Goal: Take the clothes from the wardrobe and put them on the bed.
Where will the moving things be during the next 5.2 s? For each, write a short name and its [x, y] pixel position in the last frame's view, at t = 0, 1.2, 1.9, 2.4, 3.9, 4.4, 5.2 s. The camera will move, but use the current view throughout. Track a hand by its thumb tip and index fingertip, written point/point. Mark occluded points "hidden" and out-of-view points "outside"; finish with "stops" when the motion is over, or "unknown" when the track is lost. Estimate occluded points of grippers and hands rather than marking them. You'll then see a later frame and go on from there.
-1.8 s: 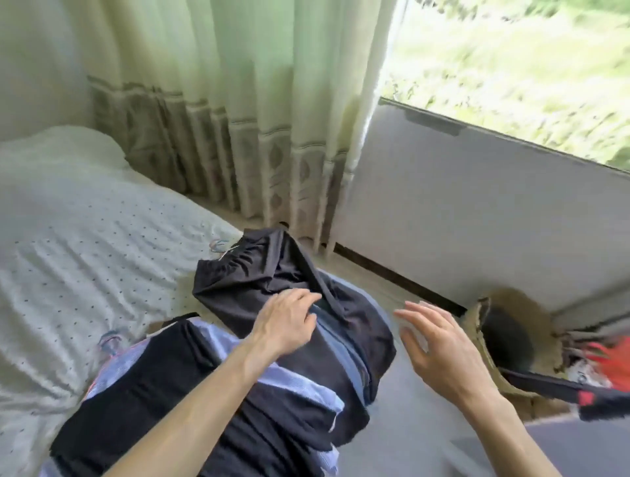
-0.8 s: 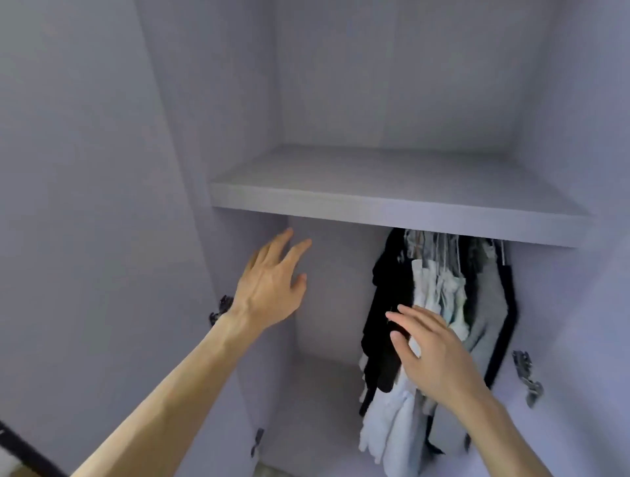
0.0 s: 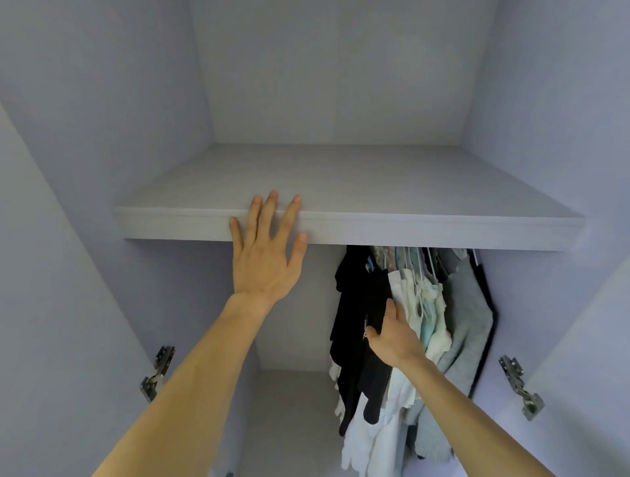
black butterfly T-shirt on hanger: [360, 339] [350, 387] outside outside hidden hidden hidden
left hand: [299, 233]/[291, 197] [304, 275]/[298, 238] outside outside unknown
right hand: [369, 325]/[390, 299] [354, 353]/[360, 353] outside outside unknown

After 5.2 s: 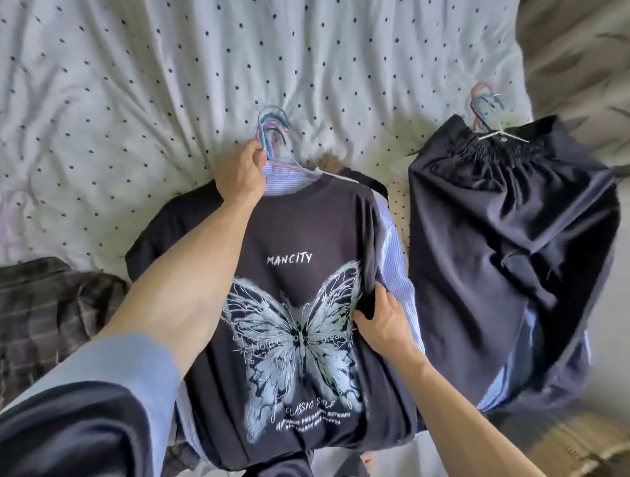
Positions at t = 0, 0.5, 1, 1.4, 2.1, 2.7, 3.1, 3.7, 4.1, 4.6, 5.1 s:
black butterfly T-shirt on hanger: [298, 329] [299, 331] [298, 338] [303, 355] [306, 370] stops
left hand: [256, 152]/[259, 153] [237, 170]/[225, 161] [196, 335]/[181, 320] [244, 406]/[223, 372] outside unknown
right hand: [356, 315]/[375, 289] [355, 315]/[376, 290] [352, 376]/[383, 329] [398, 434]/[398, 416] outside unknown

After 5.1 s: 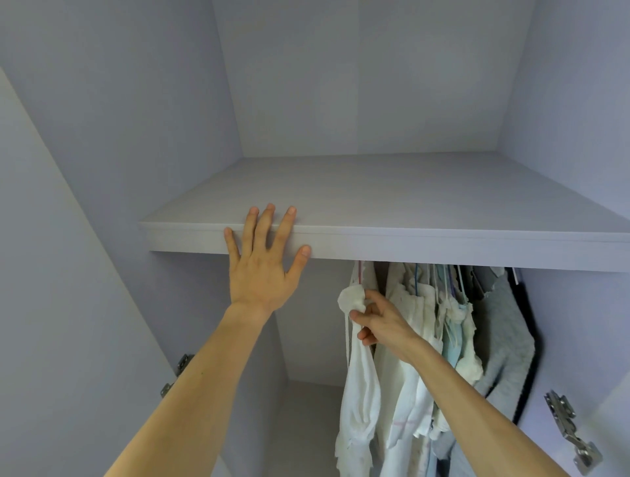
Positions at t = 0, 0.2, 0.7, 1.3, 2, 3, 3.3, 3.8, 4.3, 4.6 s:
white ruffled blouse on red hanger: [359, 384] [354, 396] [314, 469] outside hidden hidden hidden hidden hidden hidden
left hand: [303, 247]/[286, 208] [302, 248]/[286, 211] [288, 403]/[290, 391] outside unknown
right hand: [352, 311]/[353, 297] [342, 355]/[343, 338] outside/[300, 472] outside unknown

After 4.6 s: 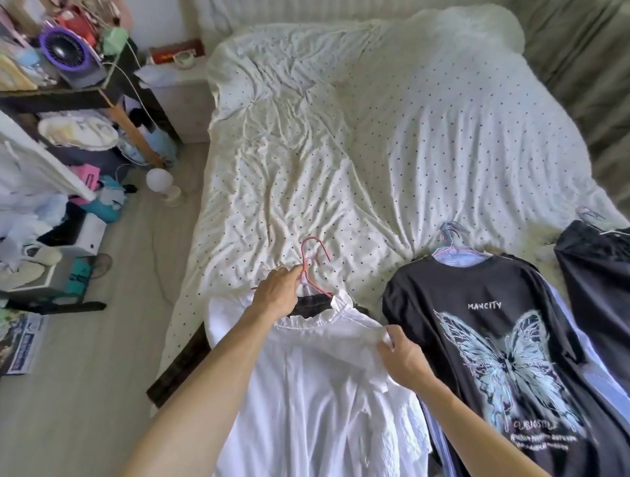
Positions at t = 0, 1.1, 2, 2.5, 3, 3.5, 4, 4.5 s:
white ruffled blouse on red hanger: [320, 398] [315, 374] hidden hidden hidden hidden hidden hidden
left hand: [294, 277]/[301, 269] [304, 296]/[304, 274] outside unknown
right hand: [383, 342]/[385, 335] [366, 332]/[369, 319] outside unknown

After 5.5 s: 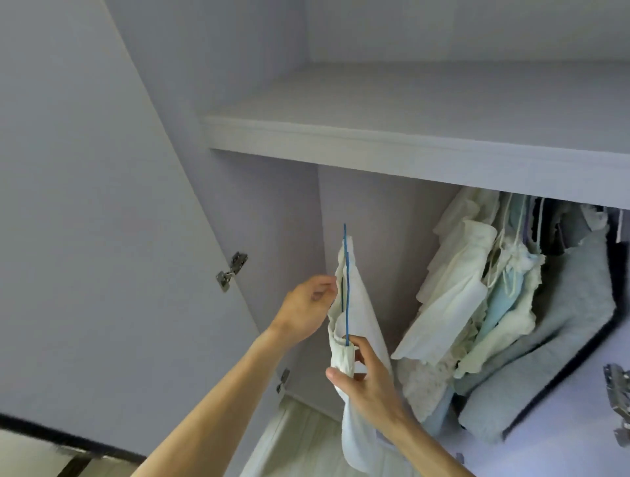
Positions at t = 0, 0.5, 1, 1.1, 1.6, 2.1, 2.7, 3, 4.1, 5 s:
white skirt on blue hanger: [356, 354] outside outside hidden hidden hidden hidden hidden hidden hidden
left hand: [333, 287]/[338, 279] outside unknown
right hand: [330, 373]/[336, 344] outside unknown

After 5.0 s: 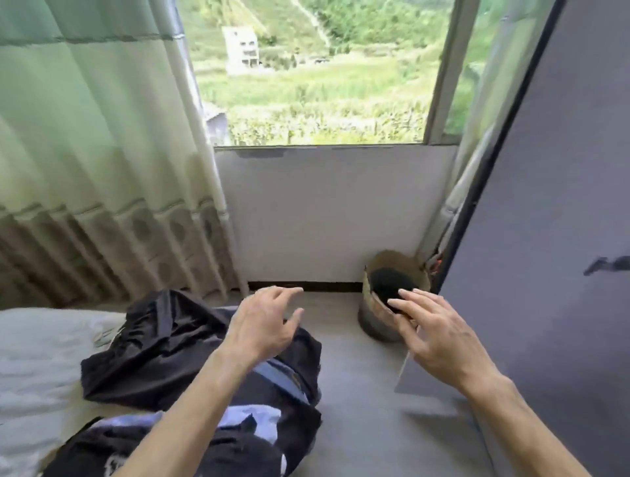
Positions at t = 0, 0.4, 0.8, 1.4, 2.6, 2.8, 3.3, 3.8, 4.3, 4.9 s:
white short-sleeved top on white hanger: hidden outside outside outside outside outside [604, 402] [409, 392] [268, 461] outside
left hand: [301, 309]/[300, 288] [460, 264]/[468, 248] [611, 283]/outside outside outside outside outside [432, 347]/[452, 345] [242, 447]/[257, 438] outside
right hand: [398, 319]/[390, 302] [577, 329]/[573, 315] outside outside outside outside [617, 392]/outside [472, 336]/[475, 317] [271, 399]/[280, 399] outside

